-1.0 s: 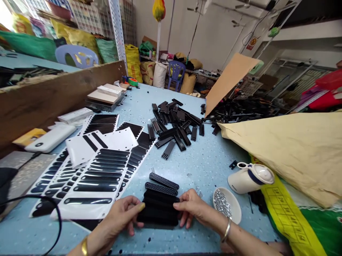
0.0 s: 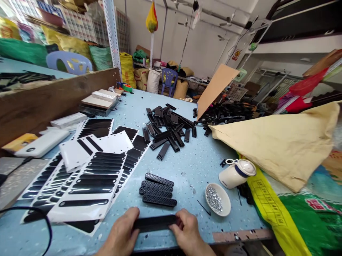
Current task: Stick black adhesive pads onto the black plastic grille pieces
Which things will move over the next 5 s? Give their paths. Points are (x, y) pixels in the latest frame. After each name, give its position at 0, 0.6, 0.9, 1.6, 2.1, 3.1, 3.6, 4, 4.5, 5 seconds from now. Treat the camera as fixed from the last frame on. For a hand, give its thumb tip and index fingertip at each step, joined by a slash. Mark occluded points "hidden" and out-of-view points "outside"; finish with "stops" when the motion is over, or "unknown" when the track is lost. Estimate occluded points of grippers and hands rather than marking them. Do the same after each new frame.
black plastic grille piece: (156, 223) (157, 207) (157, 210) (159, 217) (159, 217) (159, 217) (159, 217) (159, 217) (159, 217) (156, 226)
black plastic grille piece: (156, 193) (160, 192) (159, 194) (162, 199) stops
black plastic grille piece: (157, 186) (161, 186) (161, 188) (162, 192) stops
white backing sheet of black pads: (92, 186) (92, 186) (92, 186) (91, 195) (94, 215) (99, 205) (99, 198) (99, 191) stops
black adhesive pad: (82, 203) (82, 203) (82, 203) (82, 203) (80, 253) (95, 234) (139, 176) (129, 248) (165, 222) (155, 223)
left hand: (136, 224)/(138, 219) (148, 176)/(150, 169) (146, 180)/(152, 179) (86, 236)/(87, 213) outside (71, 246)/(80, 246) (54, 234)/(56, 224) (120, 242)/outside (134, 223)/(134, 216) (135, 227)/(138, 216)
right hand: (173, 222)/(173, 222) (183, 178)/(174, 175) (180, 178)/(171, 178) (121, 223)/(115, 213) outside (75, 243)/(71, 238) (127, 175)/(129, 172) (121, 253)/(117, 247) (171, 226)/(166, 222) (171, 226)/(168, 222)

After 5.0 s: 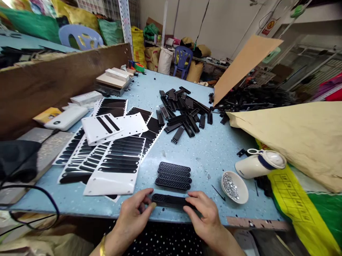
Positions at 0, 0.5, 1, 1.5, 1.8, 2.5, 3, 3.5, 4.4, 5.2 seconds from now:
black plastic grille piece: (170, 202) (166, 201) (165, 201) (164, 201) (164, 201) (165, 201) (165, 201) (166, 200) (178, 200) (179, 198)
black adhesive pad: (170, 199) (165, 197) (164, 196) (163, 196) (163, 196) (164, 197) (165, 197) (166, 196) (179, 198) (180, 196)
left hand: (152, 200)/(154, 191) (153, 199)/(156, 193) (153, 198)/(156, 193) (153, 199)/(156, 194) (153, 199)/(157, 191) (152, 203)/(161, 196) (153, 200)/(160, 195) (153, 201)/(161, 196) (163, 201)/(167, 190) (168, 202)/(177, 195)
right hand: (187, 205)/(184, 201) (177, 201)/(174, 197) (176, 201)/(171, 198) (175, 200)/(171, 199) (175, 200)/(170, 200) (175, 200)/(170, 199) (175, 200)/(171, 199) (176, 201)/(171, 197) (187, 206)/(185, 193) (186, 195)/(187, 191)

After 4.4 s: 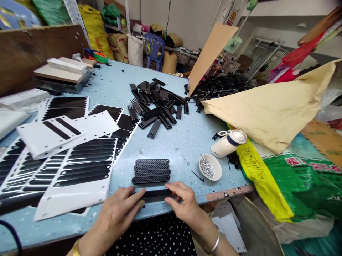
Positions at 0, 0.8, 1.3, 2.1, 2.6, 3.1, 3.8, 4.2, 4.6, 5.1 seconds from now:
black plastic grille piece: (156, 196) (157, 193) (158, 195) (150, 202) stops
white backing sheet of black pads: (81, 176) (81, 176) (81, 176) (77, 197) (86, 208) (87, 211) (86, 191) (80, 190) (74, 185) (74, 185)
black adhesive pad: (156, 194) (157, 191) (158, 193) (150, 201) stops
black adhesive pad: hidden hidden hidden hidden hidden (73, 211) (57, 223) (113, 171) (123, 208) (148, 200)
left hand: (140, 201)/(145, 189) (147, 201)/(156, 191) (144, 205)/(153, 196) (10, 255)/(30, 243) outside/(57, 244) (38, 243)/(58, 230) (43, 222)/(52, 225) (33, 215)/(40, 221) (98, 211)/(100, 216) (136, 194)/(133, 206)
right hand: (168, 199)/(164, 186) (165, 188)/(167, 185) (172, 184)/(169, 188) (69, 243)/(56, 242) (56, 247)/(47, 236) (72, 204)/(69, 202) (61, 227)/(43, 228) (108, 160)/(111, 158) (121, 209)/(119, 207) (152, 206)/(150, 200)

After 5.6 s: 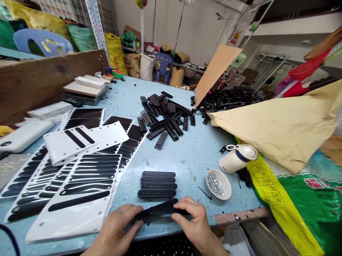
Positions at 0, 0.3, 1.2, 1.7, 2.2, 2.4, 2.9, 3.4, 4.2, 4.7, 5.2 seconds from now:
black plastic grille piece: (157, 193) (157, 193) (158, 196) (155, 199) (154, 199) (154, 200) (153, 200) (153, 200) (154, 200) (155, 200) (157, 200)
black adhesive pad: (158, 210) (156, 213) (159, 195) (157, 198) (156, 198) (156, 199) (154, 198) (154, 199) (155, 199) (156, 198) (157, 198)
left hand: (139, 219)/(145, 212) (136, 216)/(144, 210) (142, 197)/(143, 193) (138, 199)/(141, 194) (138, 198)/(142, 194) (138, 198)/(142, 194) (138, 198)/(141, 191) (139, 197)/(142, 191) (141, 190)/(142, 195) stops
right hand: (175, 212)/(173, 207) (174, 212)/(172, 209) (174, 195)/(172, 192) (165, 196)/(163, 192) (164, 195)/(161, 192) (164, 195)/(160, 192) (162, 196)/(159, 192) (162, 197)/(159, 193) (162, 197)/(160, 192) (164, 198)/(161, 191) (171, 199)/(171, 187)

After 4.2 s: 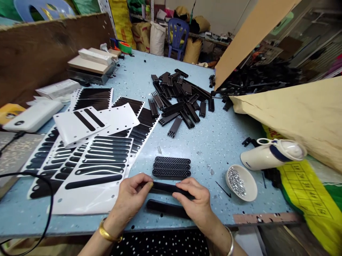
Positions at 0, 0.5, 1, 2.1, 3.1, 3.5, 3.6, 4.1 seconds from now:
white backing sheet of black pads: (96, 174) (96, 174) (96, 174) (107, 181) (100, 187) (101, 187) (100, 184) (102, 177)
black adhesive pad: hidden hidden hidden hidden (90, 197) (104, 168) (125, 159) (134, 218)
left hand: (154, 181)/(155, 186) (154, 182)/(155, 186) (155, 182)/(155, 185) (64, 201)/(71, 182) (70, 219)/(76, 214) (67, 217)/(73, 204) (65, 211)/(70, 198) (125, 216)/(127, 224)
right hand: (176, 191)/(174, 186) (178, 192)/(175, 185) (186, 194)/(186, 182) (86, 210)/(101, 182) (84, 200)/(76, 195) (105, 157)/(111, 158) (127, 139)/(134, 142) (133, 219)/(126, 213)

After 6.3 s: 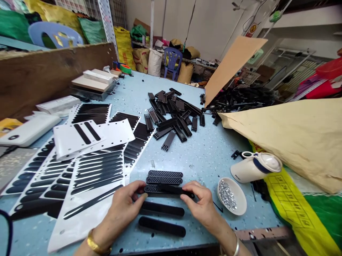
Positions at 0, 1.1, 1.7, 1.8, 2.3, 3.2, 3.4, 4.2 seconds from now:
black adhesive pad: (166, 188) (159, 193) (160, 193) stops
left hand: (146, 192)/(148, 187) (144, 195)/(149, 191) (144, 195)/(149, 191) (144, 195)/(148, 191) (144, 195)/(149, 191) (146, 193)/(149, 191) (147, 189)/(149, 193) (147, 189)/(148, 195)
right hand: (184, 194)/(182, 192) (173, 196)/(170, 193) (174, 195)/(171, 193) (174, 195)/(171, 192) (174, 195)/(171, 192) (173, 195)/(170, 193) (173, 194)/(170, 191) (173, 194)/(172, 189)

